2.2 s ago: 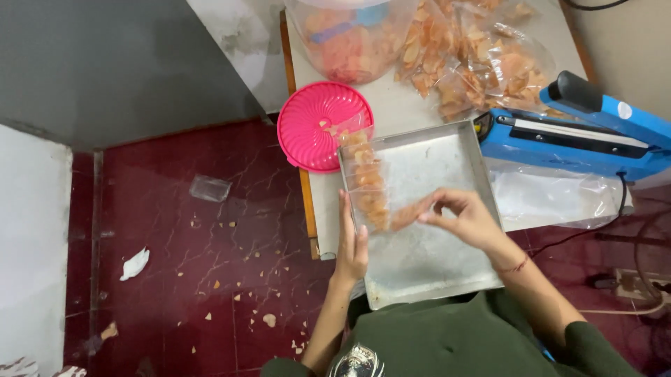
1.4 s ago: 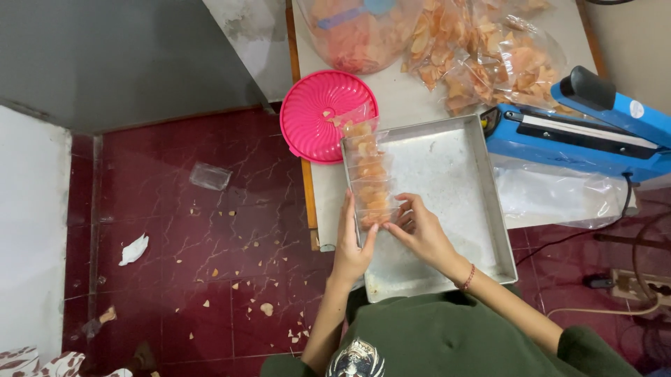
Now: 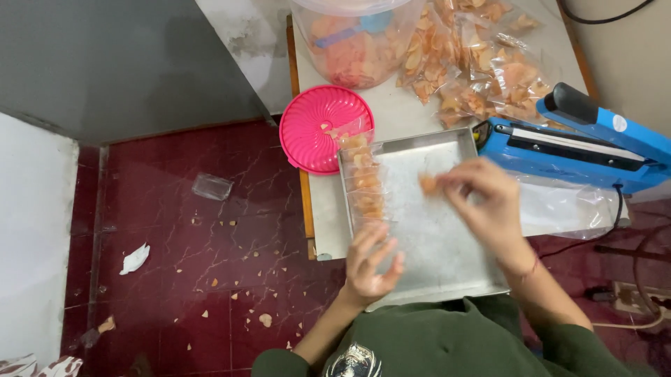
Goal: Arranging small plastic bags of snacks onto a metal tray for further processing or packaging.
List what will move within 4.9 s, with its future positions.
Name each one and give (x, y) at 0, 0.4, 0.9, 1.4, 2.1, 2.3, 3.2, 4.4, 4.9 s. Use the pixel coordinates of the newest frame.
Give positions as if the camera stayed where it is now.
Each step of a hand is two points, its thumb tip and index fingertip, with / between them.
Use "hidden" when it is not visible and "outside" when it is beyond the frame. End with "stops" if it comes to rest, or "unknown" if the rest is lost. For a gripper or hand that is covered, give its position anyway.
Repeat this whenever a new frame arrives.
small clear bag of orange chips: (431, 185) (398, 245) (387, 242) (372, 235) (370, 236) (370, 236) (370, 236) hidden hidden
small clear bag of orange chips: hidden (454, 111) (454, 111) (454, 111) (454, 111) (454, 111) (447, 194) (375, 247) (375, 247)
left hand: (403, 255)/(397, 242) (404, 257)/(395, 232) (387, 257)/(367, 228) (376, 249)/(350, 215) (370, 250)/(343, 214) (379, 255)/(340, 215) (363, 247)/(354, 223) (379, 272)/(344, 224) (390, 256)/(388, 252)
right hand: (438, 182)/(441, 179) (423, 245)/(416, 227) (402, 242)/(399, 237) (385, 245)/(389, 223) (407, 243)/(401, 205) (435, 186)/(436, 179) (468, 182)/(468, 182) (417, 248)/(413, 213) (433, 123)/(450, 100)

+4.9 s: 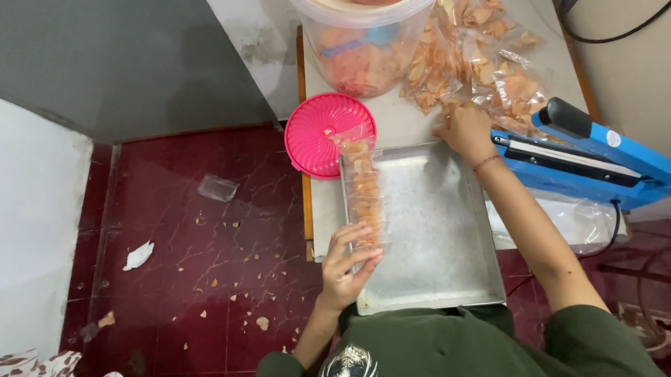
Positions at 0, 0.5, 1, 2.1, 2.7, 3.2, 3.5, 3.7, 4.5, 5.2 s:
small clear bag of orange chips: (453, 115) (445, 124) (399, 255) (373, 259) (372, 262) (372, 262) (372, 262) (372, 262) hidden hidden
small clear bag of orange chips: hidden hidden (455, 121) (455, 121) (455, 121) (453, 117) (452, 165) (429, 245) (372, 281) (373, 277)
left hand: (383, 256)/(381, 252) (368, 250)/(368, 248) (385, 263)/(378, 243) (362, 261)/(357, 252) (366, 272)/(346, 249) (357, 259)/(352, 252) (357, 254)/(354, 250) (356, 256)/(354, 252) (371, 284)/(359, 268) (366, 279)/(361, 273)
right hand: (434, 133)/(451, 111) (473, 125)/(471, 118) (418, 250)/(420, 246) (384, 264)/(386, 256) (441, 159)/(442, 154) (470, 123)/(463, 118) (476, 151)/(472, 140) (447, 226)/(445, 219) (383, 271)/(379, 271) (389, 197)/(383, 188)

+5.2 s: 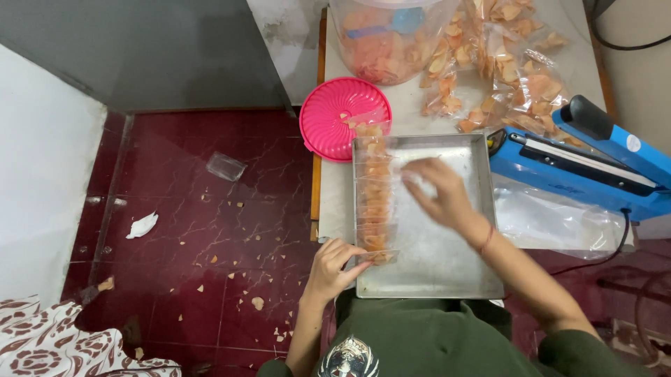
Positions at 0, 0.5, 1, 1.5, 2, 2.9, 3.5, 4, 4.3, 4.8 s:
right hand: (402, 181)/(396, 170) (397, 133)/(378, 117) (402, 144)/(380, 138) (404, 160)/(381, 162) (411, 160)/(388, 164) (410, 176)/(387, 179) (409, 199)/(384, 200) (408, 208)/(383, 211) (405, 215)/(383, 219) (403, 219)/(381, 225)

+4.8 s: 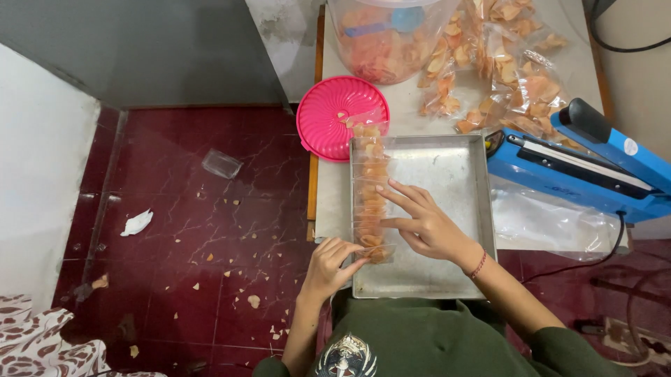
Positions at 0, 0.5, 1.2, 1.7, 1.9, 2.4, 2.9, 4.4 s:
small clear bag of orange chips: (445, 97) (445, 97) (445, 96) (445, 136) (413, 237) (375, 263) stops
small clear bag of orange chips: hidden hidden (438, 112) (438, 112) (438, 112) (438, 112) (438, 112) (408, 260)
left hand: (366, 258)/(362, 250) (365, 257)/(363, 248) (366, 257)/(365, 245) (367, 256)/(364, 244) (368, 256)/(364, 241) (354, 251)/(364, 234) (371, 268)/(356, 231) (369, 266)/(349, 239)
right hand: (399, 220)/(377, 226) (397, 240)/(383, 249) (429, 106)/(451, 78) (468, 139)/(468, 128) (423, 241)/(421, 230) (384, 267)/(383, 261) (392, 256)/(396, 240) (421, 260)/(421, 251)

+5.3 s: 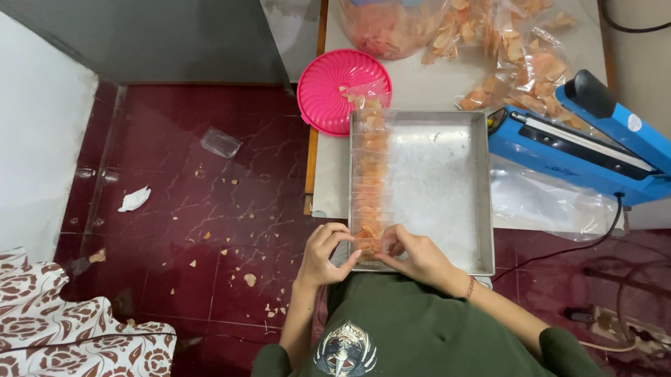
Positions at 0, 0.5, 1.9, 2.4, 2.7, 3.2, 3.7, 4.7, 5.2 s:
small clear bag of orange chips: (439, 46) (439, 46) (409, 225) (367, 241) (365, 240) (370, 232) hidden hidden hidden
left hand: (361, 251)/(354, 241) (358, 247)/(355, 244) (368, 252)/(356, 241) (363, 251)/(356, 238) (352, 256)/(358, 232) (369, 266)/(338, 220) (377, 266)/(344, 215) (349, 126)/(351, 103) (342, 119)/(342, 97)
right hand: (380, 258)/(387, 244) (481, 102)/(476, 87) (438, 222)/(426, 204) (380, 256)/(365, 239) (375, 253)/(363, 229) (379, 262)/(407, 203) (396, 265)/(392, 205) (397, 127)/(391, 108) (409, 173)/(417, 138)

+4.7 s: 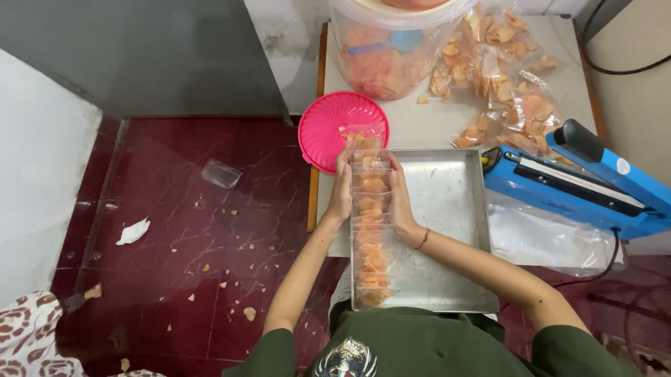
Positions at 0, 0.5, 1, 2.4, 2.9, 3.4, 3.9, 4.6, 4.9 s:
small clear bag of orange chips: hidden hidden hidden (483, 65) (474, 62) (471, 81) (398, 308) (372, 311) (371, 313)
row of bagged orange chips: (371, 218) (369, 219) (371, 213) (371, 204) (371, 211) (371, 216) (369, 223) stops
left hand: (348, 166)/(349, 143) (342, 158)/(341, 137) (346, 138)/(356, 119) (372, 293)/(370, 256) (374, 278)/(373, 258) (373, 281)/(376, 270) (373, 286)/(374, 274) (362, 285)/(375, 268) (378, 299)/(376, 267)
right hand: (395, 166)/(388, 147) (409, 211)/(415, 177) (422, 256)/(384, 297) (388, 284)/(372, 285) (462, 88)/(466, 72) (508, 92)/(497, 62) (413, 291)/(409, 267) (381, 301)/(381, 304) (384, 303)/(392, 296)

